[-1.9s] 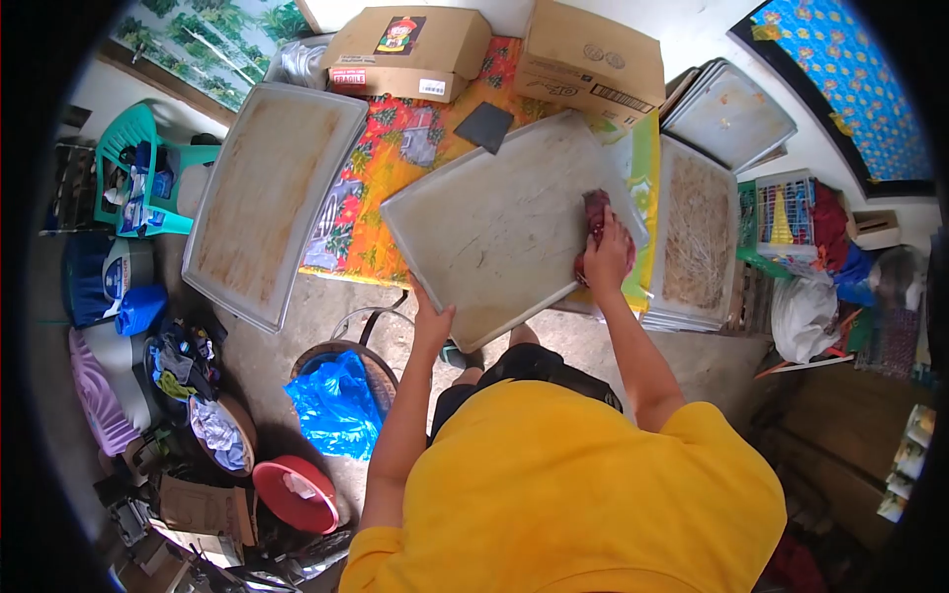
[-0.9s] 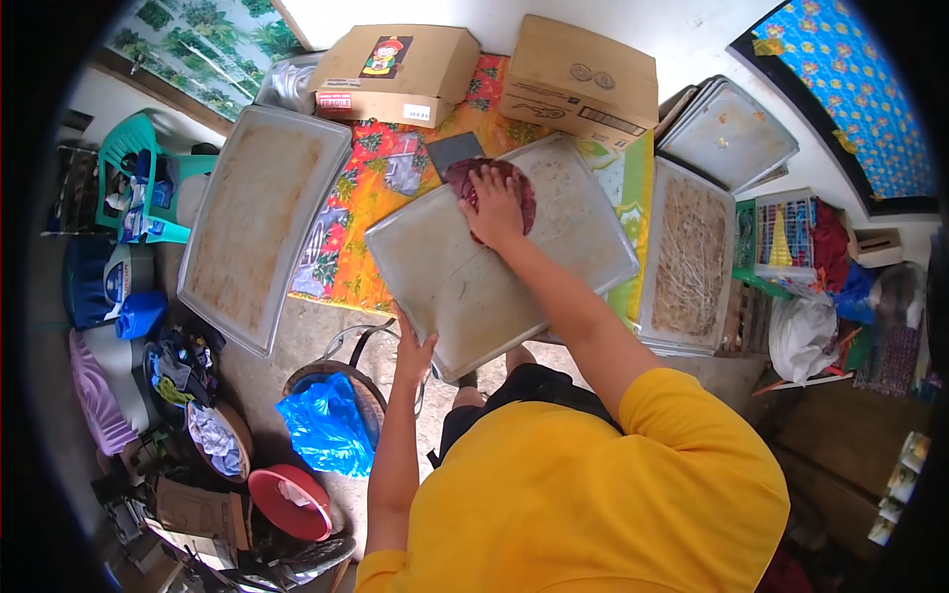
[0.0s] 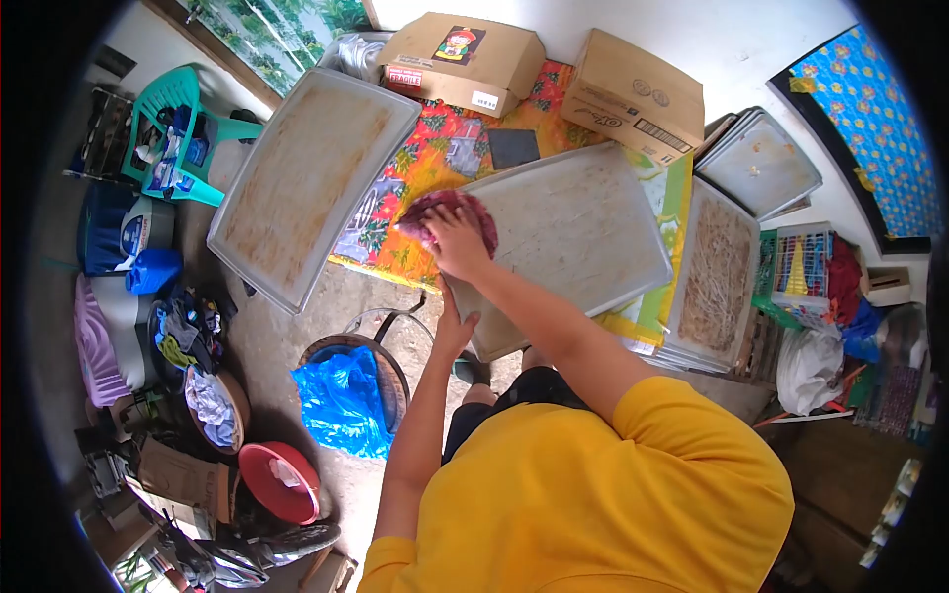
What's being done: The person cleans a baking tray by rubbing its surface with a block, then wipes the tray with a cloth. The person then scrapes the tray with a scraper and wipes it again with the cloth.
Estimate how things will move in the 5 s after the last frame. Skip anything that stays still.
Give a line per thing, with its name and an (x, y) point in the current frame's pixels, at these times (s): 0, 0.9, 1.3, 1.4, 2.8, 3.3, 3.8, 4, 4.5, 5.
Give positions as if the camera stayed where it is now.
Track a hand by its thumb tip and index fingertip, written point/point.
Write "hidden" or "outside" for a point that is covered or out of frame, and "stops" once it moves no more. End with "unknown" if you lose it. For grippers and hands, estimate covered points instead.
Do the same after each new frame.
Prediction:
dark red cloth: (451, 222) (403, 299) (418, 300) (447, 252) (592, 177) (543, 202) (569, 182) (486, 207) (539, 168) (537, 166)
left hand: (477, 313)/(439, 276) (425, 335)/(467, 336) (399, 292)/(426, 271) (452, 294)/(470, 272) (474, 304)/(443, 261) (477, 305)/(445, 260) (476, 336)/(448, 309) stops
right hand: (426, 241)/(426, 220) (403, 302)/(401, 280) (426, 305)/(425, 277) (453, 267)/(455, 238) (577, 177)/(576, 161) (524, 203)/(524, 194) (554, 181)/(553, 160) (479, 217)/(465, 198) (518, 173)/(526, 156) (520, 168)/(527, 151)

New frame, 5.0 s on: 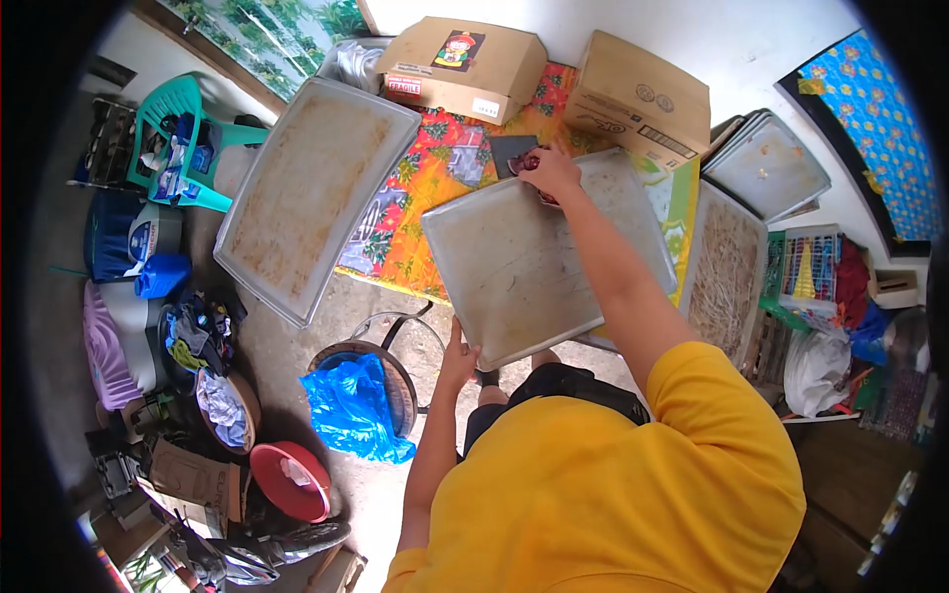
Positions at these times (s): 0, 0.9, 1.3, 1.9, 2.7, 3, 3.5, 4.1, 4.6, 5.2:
dark red cloth: (540, 175) (523, 194) (466, 217) (528, 327) (602, 321) (540, 297) (533, 283) (641, 222) stops
left hand: (478, 350)/(451, 314) (477, 349)/(452, 314) (432, 326)/(456, 324) (443, 315)/(460, 313) (467, 327)/(470, 314) (464, 322)/(464, 312) (458, 320)/(457, 309) (453, 295)/(437, 300) (502, 154)/(492, 129) (510, 162)/(497, 134)
right hand: (522, 177)/(530, 159) (491, 207)/(497, 180) (449, 239)/(442, 212) (519, 339)/(510, 324) (584, 315)/(581, 305) (527, 310)/(514, 293) (518, 300)/(503, 289) (631, 227)/(629, 205) (628, 228)/(627, 206) (625, 234)/(622, 211)

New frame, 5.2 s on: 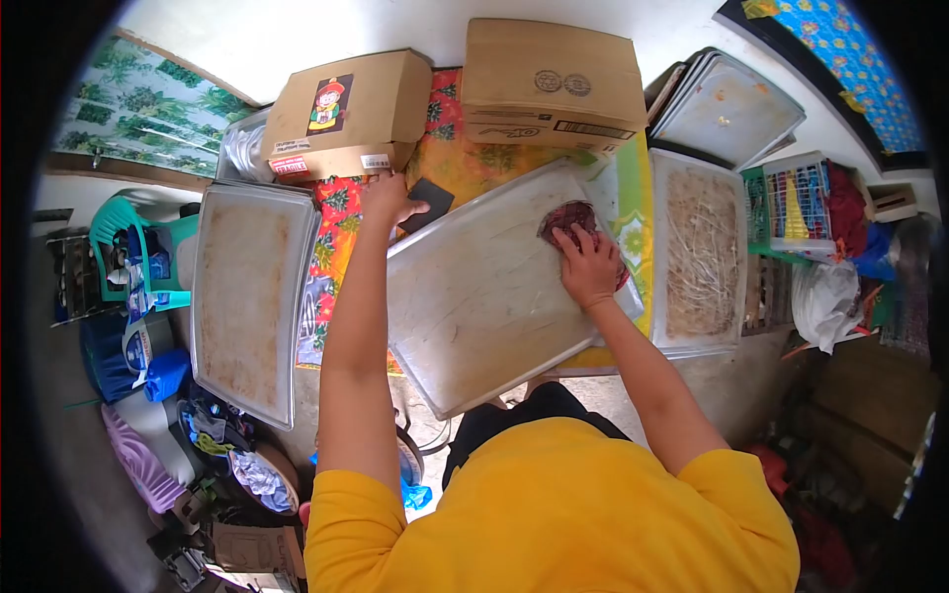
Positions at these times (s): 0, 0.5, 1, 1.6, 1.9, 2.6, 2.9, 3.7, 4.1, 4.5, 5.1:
dark square scraper: (426, 203) (426, 202) (406, 191) (412, 223) (414, 216) (417, 208) (418, 203) (422, 200) (412, 204) (412, 203) (430, 194)
left hand: (422, 209)/(400, 182) (424, 210)/(396, 188) (392, 187)/(384, 179) (423, 239)/(419, 235) (423, 231)/(424, 230) (428, 221)/(427, 218) (430, 218)/(427, 214) (430, 214)/(429, 211) (423, 215)/(422, 213) (425, 215)/(424, 213) (436, 208)/(433, 205)

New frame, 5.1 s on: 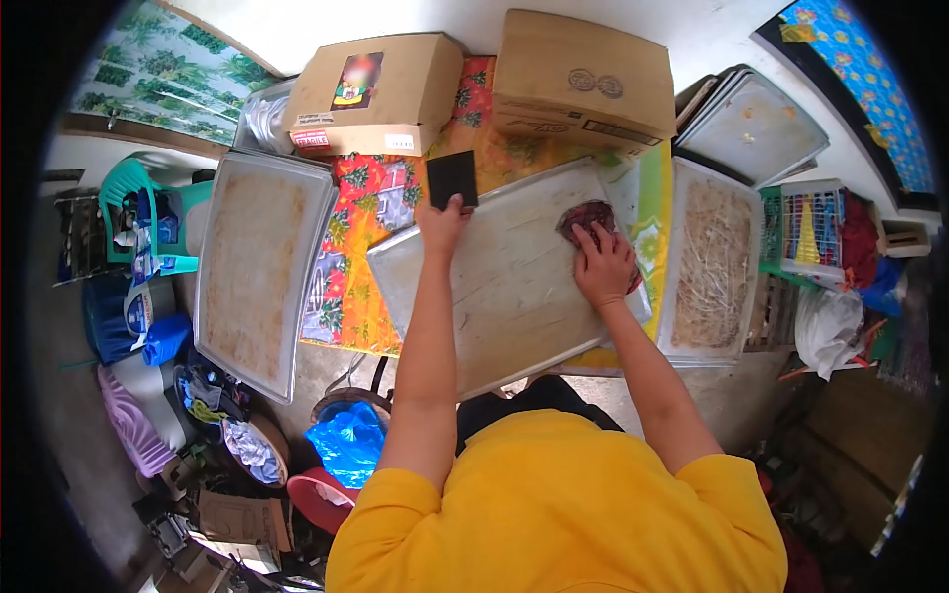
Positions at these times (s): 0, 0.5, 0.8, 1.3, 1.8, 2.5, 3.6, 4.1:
dark square scraper: (452, 179) (512, 179) (562, 165) (583, 168) (590, 166) (586, 164) (597, 168) (622, 188)
left hand: (457, 195)/(454, 191) (516, 192)/(516, 192) (558, 182)/(550, 181) (580, 185)/(572, 182) (575, 187)/(572, 181) (576, 184)/(571, 181) (584, 189)/(582, 185) (600, 202)/(600, 196)

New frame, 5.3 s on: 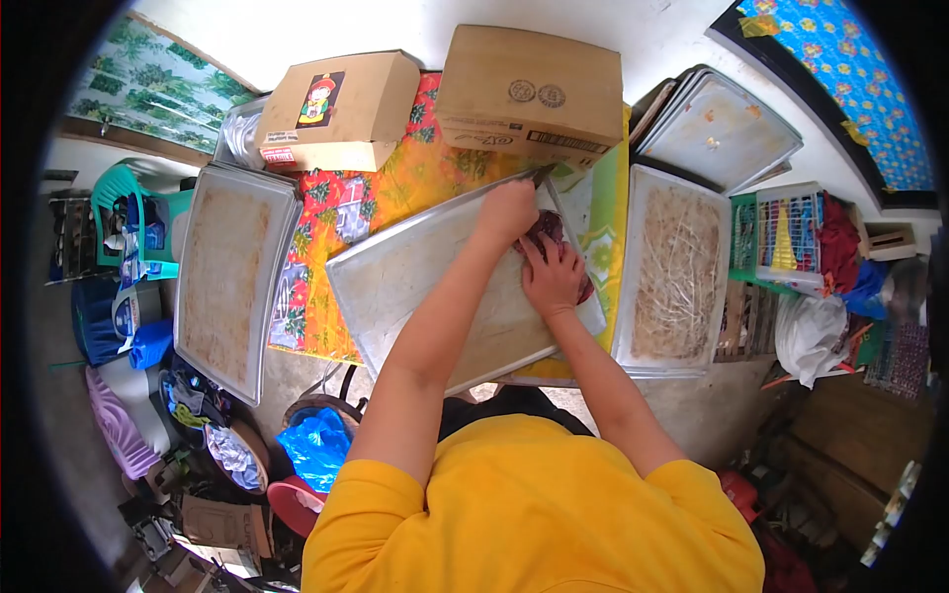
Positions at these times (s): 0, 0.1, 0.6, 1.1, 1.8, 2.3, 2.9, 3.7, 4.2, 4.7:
dark red cloth: (550, 248) (552, 248) (552, 248) (552, 248) (550, 246) (545, 248) (542, 248) (467, 229) (392, 320) (550, 197)
dark square scraper: (538, 178) (546, 181) (557, 189) (556, 185) (547, 179) (468, 184) (413, 173) stops
left hand: (524, 204)/(524, 197) (530, 207)/(530, 202) (533, 214)/(534, 207) (534, 211)/(535, 204) (528, 206)/(527, 201) (465, 195)/(471, 183) (393, 197)/(389, 174) (356, 310)/(334, 301) (354, 308)/(335, 297) (355, 302)/(331, 300)
right hand: (531, 264)/(526, 239) (531, 264)/(526, 239) (530, 264)/(526, 240) (530, 264)/(527, 239) (532, 263)/(526, 238) (531, 264)/(525, 239) (530, 262)/(524, 239) (448, 241)/(442, 220) (380, 336)/(362, 325) (533, 199)/(528, 179)

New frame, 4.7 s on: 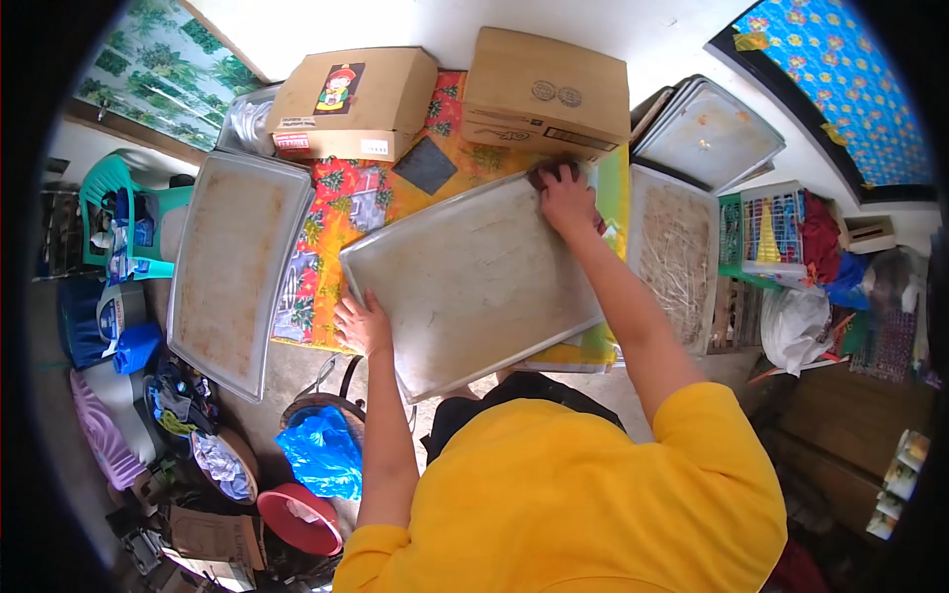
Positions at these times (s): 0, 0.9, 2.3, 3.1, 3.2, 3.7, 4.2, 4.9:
dark red cloth: (562, 190) (573, 359) (354, 341) (542, 306) (588, 277) (428, 266) (575, 209) (470, 389)
left hand: (369, 290)/(343, 288) (367, 288)/(330, 291) (410, 393)/(387, 360) (405, 386)/(403, 370) (406, 385)/(405, 369) (405, 382)/(402, 371) (402, 380)/(399, 374) (383, 370)/(403, 367)
right hand: (546, 191)/(542, 173) (566, 345)/(562, 340) (327, 335)/(328, 325) (543, 322)/(529, 305) (577, 292)/(573, 270) (415, 281)/(403, 266) (564, 204)/(566, 196) (449, 395)/(453, 386)

